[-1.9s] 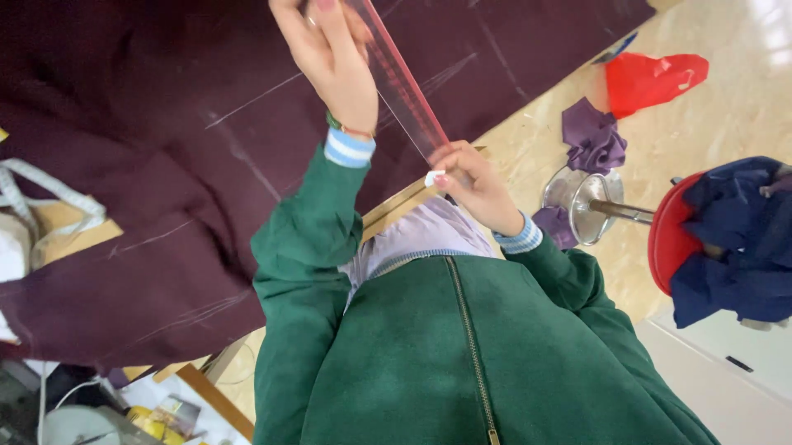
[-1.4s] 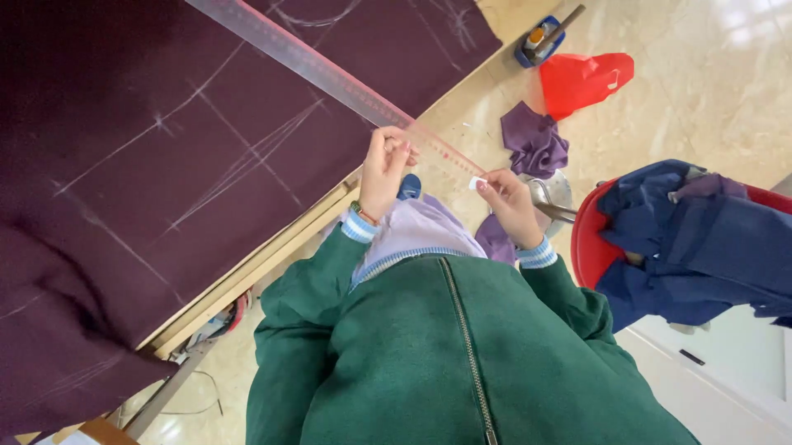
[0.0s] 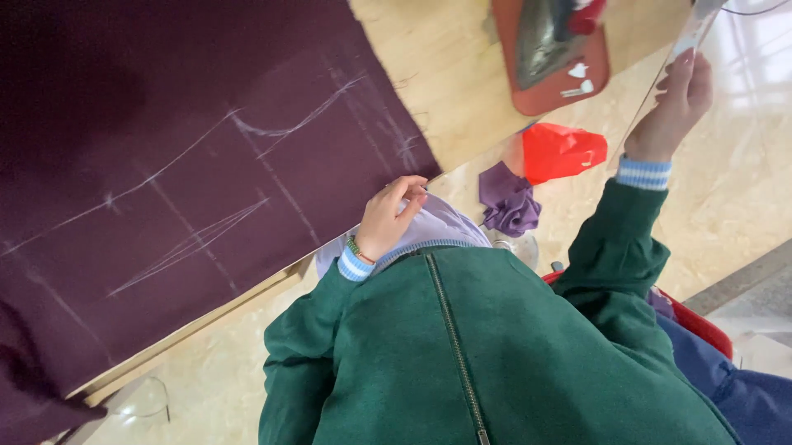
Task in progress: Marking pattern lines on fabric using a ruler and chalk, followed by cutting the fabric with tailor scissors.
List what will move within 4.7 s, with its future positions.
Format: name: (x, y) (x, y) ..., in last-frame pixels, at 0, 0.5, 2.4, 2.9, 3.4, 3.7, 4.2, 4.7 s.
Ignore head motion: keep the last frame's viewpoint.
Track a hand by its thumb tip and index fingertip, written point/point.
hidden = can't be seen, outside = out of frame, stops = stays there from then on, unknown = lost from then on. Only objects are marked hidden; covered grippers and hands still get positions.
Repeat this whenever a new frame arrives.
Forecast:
clear ruler with red markings: (687, 37) outside (642, 16) stops
white tailor's chalk: (684, 53) (654, 40) hidden hidden hidden hidden hidden (559, 94)
tailor scissors with dark green handles: hidden hidden outside outside outside outside (402, 21) (433, 198)
left hand: (422, 196)/(424, 184) (470, 179)/(469, 164) (423, 188)/(417, 172) (425, 187)/(418, 171) (422, 187)/(412, 171) (427, 190)/(419, 175) (416, 206)/(411, 190) (390, 240)/(393, 224)
right hand: (691, 54)/(673, 60) (656, 38)/(643, 52) unknown

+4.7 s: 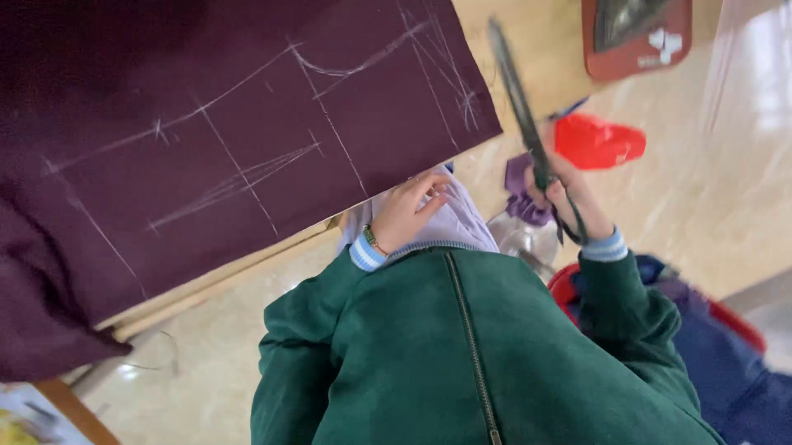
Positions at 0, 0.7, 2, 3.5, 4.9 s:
tailor scissors with dark green handles: (532, 136) (547, 224) (516, 209) (514, 203) (501, 199)
left hand: (447, 197)/(450, 182) (470, 194)/(477, 167) (464, 188)/(471, 147) (465, 185)/(473, 142) (464, 189)/(469, 140)
right hand: (553, 184)/(524, 166) (571, 253)/(533, 226) (512, 237)/(510, 206) (512, 226)/(507, 202) (496, 220)/(495, 203)

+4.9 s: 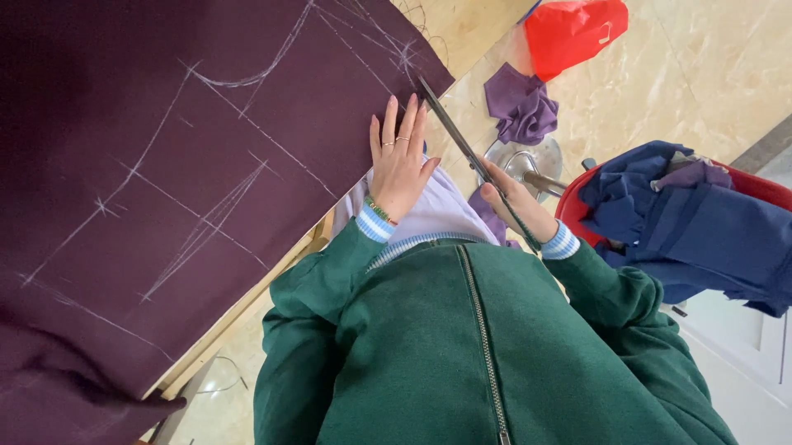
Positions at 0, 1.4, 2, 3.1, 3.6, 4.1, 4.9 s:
tailor scissors with dark green handles: (476, 163) (444, 172) (440, 174) (417, 170) (412, 166) (409, 160) (402, 151)
left hand: (438, 158)/(424, 106) (419, 162)/(407, 106) (415, 161)/(403, 106) (402, 157)/(390, 102) stops
right hand: (479, 182)/(475, 159) (439, 190)/(445, 164) (436, 191)/(438, 168) (407, 182)/(416, 163) (400, 174)/(415, 153) (408, 182)/(407, 162) (400, 172)/(382, 166)

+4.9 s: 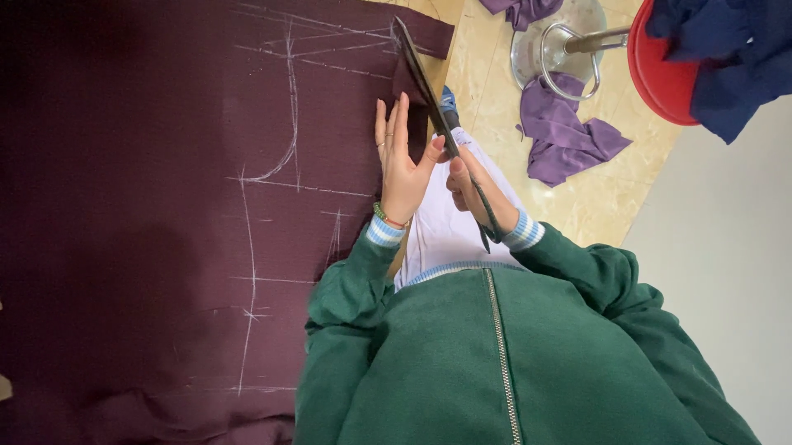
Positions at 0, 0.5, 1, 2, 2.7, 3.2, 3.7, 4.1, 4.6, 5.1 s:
tailor scissors with dark green handles: (445, 133) (442, 127) (462, 127) (496, 12) (479, 10) (476, 6) (462, 7) (451, 8) (435, 11) (427, 13)
left hand: (443, 138)/(405, 97) (443, 138)/(404, 96) (450, 139)/(408, 97) (460, 75)/(420, 56) (457, 66)/(413, 52) stops
right hand: (456, 157)/(435, 158) (446, 155)/(435, 154) (477, 138)/(457, 154) (528, 12)/(498, 32) (510, 19)/(497, 28) (507, 13)/(499, 13) (474, 23)/(471, 27) (462, 17)/(470, 28) (448, 19)/(454, 35) (439, 18)/(450, 34)

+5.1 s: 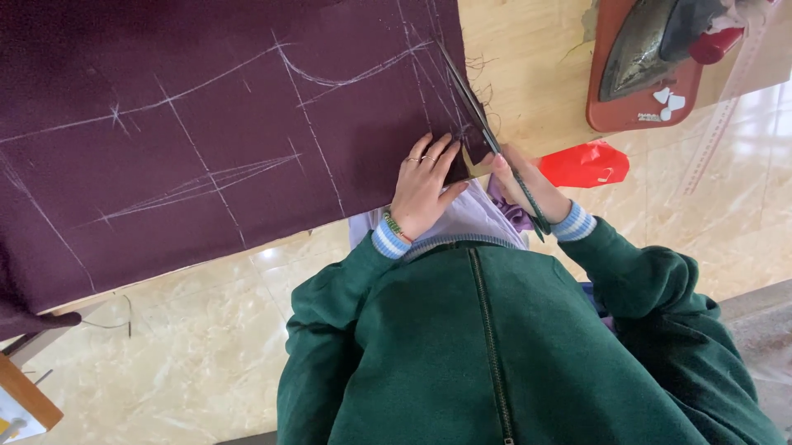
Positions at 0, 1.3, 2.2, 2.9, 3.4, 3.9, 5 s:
tailor scissors with dark green handles: (491, 141) (503, 125) outside outside outside outside (478, 12)
left hand: (467, 180)/(459, 143) (461, 183)/(457, 143) (488, 117)/(456, 80) stops
right hand: (495, 152)/(484, 166) (512, 136)/(512, 158) outside outside outside outside (491, 24)/(496, 24)

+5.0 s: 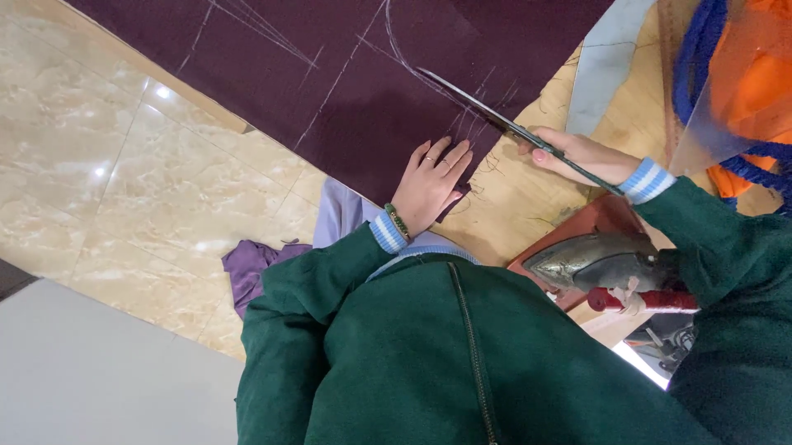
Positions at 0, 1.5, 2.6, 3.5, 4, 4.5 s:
tailor scissors with dark green handles: (522, 132) (481, 138) (447, 152) (419, 146) (396, 134) (379, 127)
left hand: (458, 194)/(471, 153) (444, 204)/(466, 167) (371, 183)/(399, 151) (342, 178)/(372, 150) (335, 178)/(365, 151) (330, 177)/(360, 151)
right hand: (522, 148)/(522, 152) (482, 151)/(488, 165) (437, 161)/(442, 179) (407, 153)/(410, 181) (382, 139)/(382, 168) (376, 135)/(353, 163)

